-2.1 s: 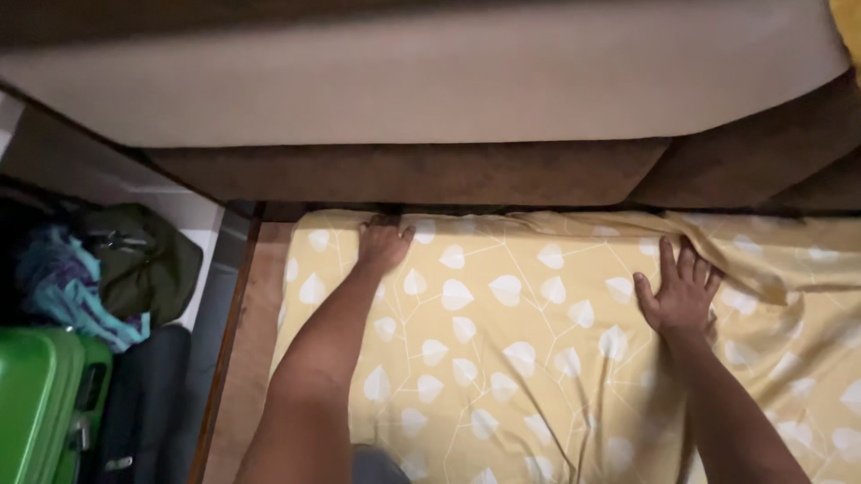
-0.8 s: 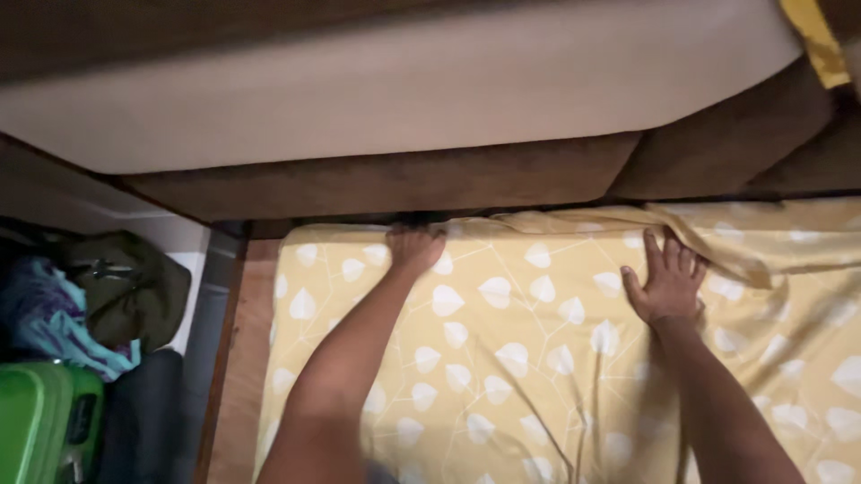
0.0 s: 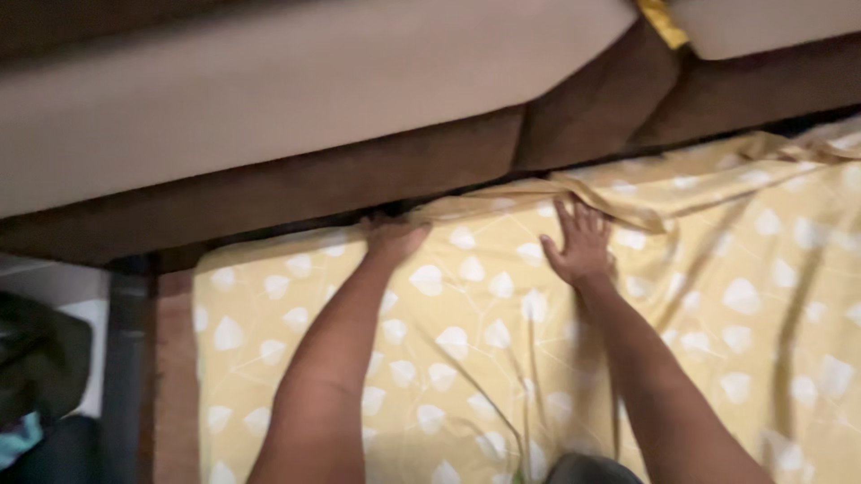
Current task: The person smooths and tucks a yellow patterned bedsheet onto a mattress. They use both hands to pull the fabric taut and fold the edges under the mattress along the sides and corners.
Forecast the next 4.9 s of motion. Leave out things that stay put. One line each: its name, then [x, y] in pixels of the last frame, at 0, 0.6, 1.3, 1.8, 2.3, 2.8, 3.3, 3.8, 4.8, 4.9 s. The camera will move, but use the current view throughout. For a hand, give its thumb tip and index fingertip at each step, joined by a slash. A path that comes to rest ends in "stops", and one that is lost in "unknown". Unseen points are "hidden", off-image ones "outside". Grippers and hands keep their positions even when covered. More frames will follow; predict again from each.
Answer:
yellow leaf-patterned bedsheet: [531, 336] [525, 329] [492, 336] [493, 332] [500, 329] [493, 338] [467, 345] [489, 342] [491, 351] [487, 352]
left hand: [432, 225]/[401, 197] [413, 285]/[378, 254] [414, 287]/[379, 255] [412, 287]/[378, 254] [410, 284]/[376, 252] [412, 285]/[377, 253] [413, 287]/[378, 254] [415, 288]/[379, 257] [413, 296]/[377, 263] [412, 297]/[377, 265]
right hand: [542, 239]/[560, 201] [539, 242]/[557, 203] [387, 243]/[380, 220] [408, 241]/[398, 223] [452, 232]/[441, 209] [401, 228]/[416, 214] [399, 237]/[393, 219] [430, 249]/[421, 213] [406, 256]/[408, 244] [400, 252]/[398, 237]

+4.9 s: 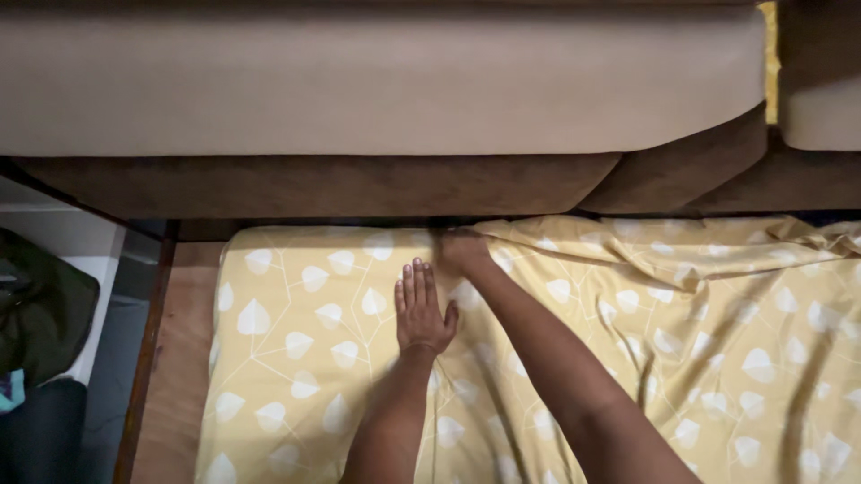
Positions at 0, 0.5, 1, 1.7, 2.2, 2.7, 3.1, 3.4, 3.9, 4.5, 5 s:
yellow leaf-patterned bedsheet: [518, 370] [507, 368] [525, 365] [524, 366] [511, 367] [533, 365] [527, 361] [524, 360] [502, 365] [509, 364] [537, 361]
right hand: [441, 256]/[439, 239] [428, 250]/[425, 219] [490, 259]/[491, 226] [476, 260]/[471, 230] [457, 247]/[457, 224] [491, 246]/[494, 225] [480, 264]/[478, 232] [452, 245]/[476, 233] [422, 230]/[443, 203] [420, 235]/[439, 219] [562, 235]/[573, 218]

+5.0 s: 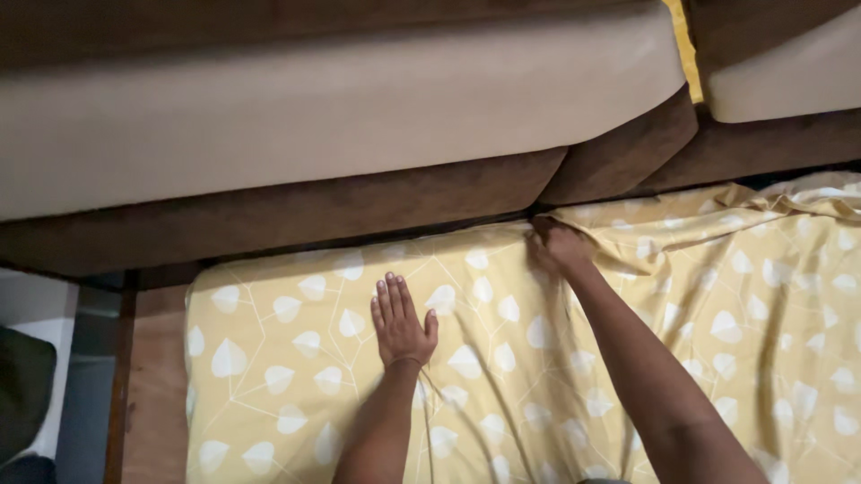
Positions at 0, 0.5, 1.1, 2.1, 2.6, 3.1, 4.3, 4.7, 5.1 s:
left hand: [430, 312]/[396, 279] [428, 310]/[393, 278] [422, 312]/[388, 278] [474, 250]/[440, 224] [489, 246]/[472, 212] [520, 253]/[504, 219] [545, 245]/[530, 235] [548, 234]/[541, 228] [539, 240]/[536, 240]
right hand: [527, 234]/[533, 217] [516, 231]/[511, 220] [527, 279]/[550, 246] [530, 272]/[554, 238] [526, 267]/[549, 232] [528, 275]/[552, 241] [524, 283]/[547, 251] stops

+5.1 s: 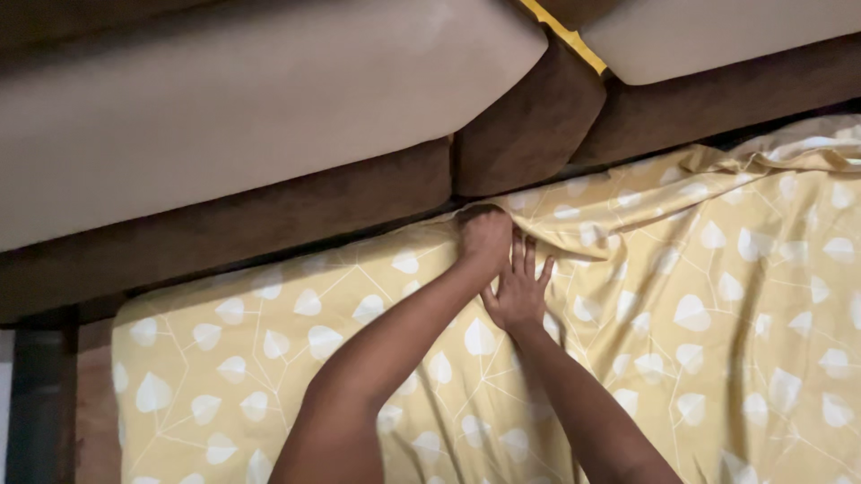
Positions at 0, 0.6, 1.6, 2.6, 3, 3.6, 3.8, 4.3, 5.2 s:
yellow leaf-patterned bedsheet: [504, 343] [508, 346] [516, 343] [483, 348] [490, 349] [503, 342] [532, 334] [598, 336] [851, 332]
left hand: [501, 231]/[499, 230] [474, 249]/[456, 212] [479, 248]/[462, 222] [427, 252]/[405, 226] [438, 257]/[434, 250] [397, 256]/[366, 235] [389, 260]/[362, 244] [421, 260]/[419, 231] [554, 228]/[524, 199]
right hand: [480, 280]/[506, 241] [483, 277]/[503, 235] [487, 240]/[477, 210] [442, 245]/[428, 216] [431, 214]/[434, 219] [452, 219]/[463, 212] [526, 221]/[544, 193] [554, 204]/[566, 180] [582, 200]/[584, 180]

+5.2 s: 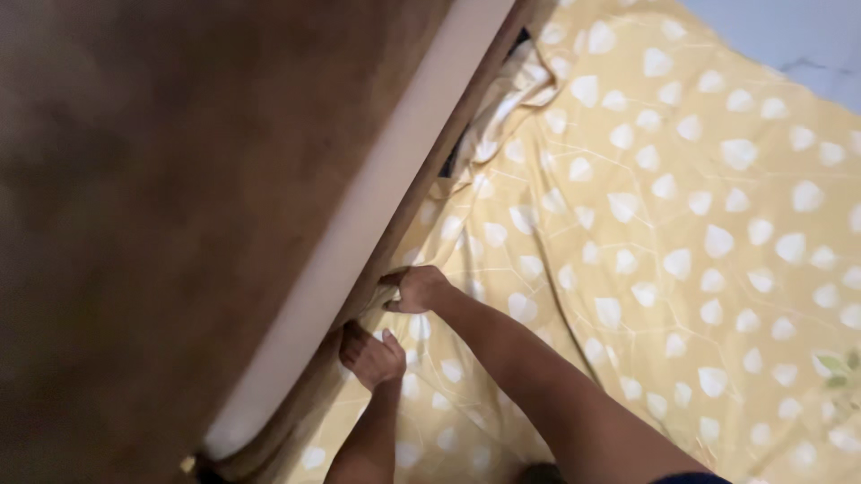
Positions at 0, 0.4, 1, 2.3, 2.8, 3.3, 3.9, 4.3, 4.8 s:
yellow leaf-patterned bedsheet: [605, 282] [623, 278] [423, 387] [423, 414] [419, 400] [410, 405] stops
left hand: [387, 330]/[349, 323] [379, 332]/[341, 331] [341, 334]/[307, 329] [367, 372]/[341, 367] [360, 388]/[314, 398] [360, 391]/[313, 401] stops
right hand: [386, 311]/[380, 282] [380, 310]/[375, 282] [343, 320]/[333, 289] [304, 369]/[290, 353] [351, 310]/[348, 300] [306, 365]/[309, 354] [326, 367]/[296, 349] [314, 392]/[276, 366] [365, 322]/[323, 303]

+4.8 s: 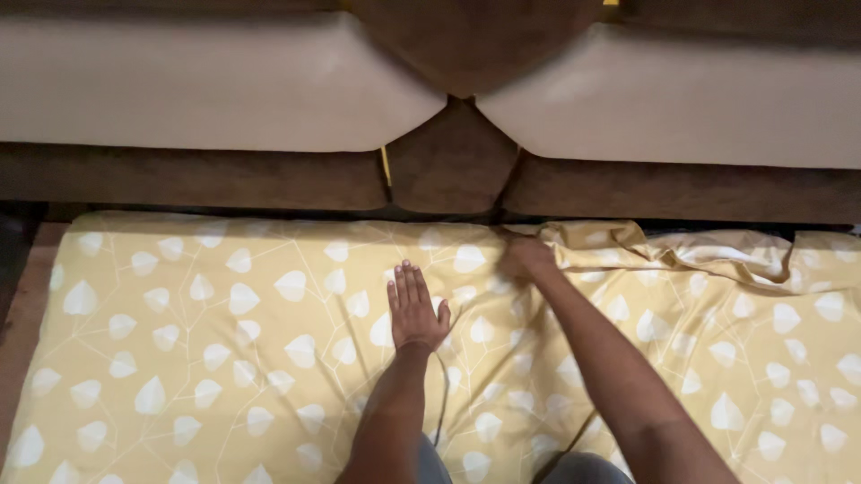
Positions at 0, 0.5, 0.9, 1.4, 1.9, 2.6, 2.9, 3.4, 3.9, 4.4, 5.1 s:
yellow leaf-patterned bedsheet: [451, 356] [453, 351] [469, 344] [491, 344] [515, 350] [491, 340] [484, 346] [375, 371] [362, 383] [348, 391] [321, 390]
left hand: [444, 304]/[413, 269] [463, 260]/[455, 237] [494, 247]/[480, 223] [488, 249]/[476, 220] [493, 250]/[479, 220] [487, 250]/[472, 221] [501, 241]/[487, 214] [536, 253]/[515, 218] [135, 388]/[105, 400] [244, 360]/[199, 339] [134, 423]/[87, 405]
right hand: [498, 269]/[487, 223] [508, 258]/[502, 225] [532, 243]/[530, 229] [583, 232]/[590, 228] [673, 246]/[675, 235] [611, 234]/[605, 219] [594, 235]/[601, 218] [538, 261]/[534, 227] [542, 261]/[539, 229] [456, 277]/[457, 235] [384, 283]/[383, 240]

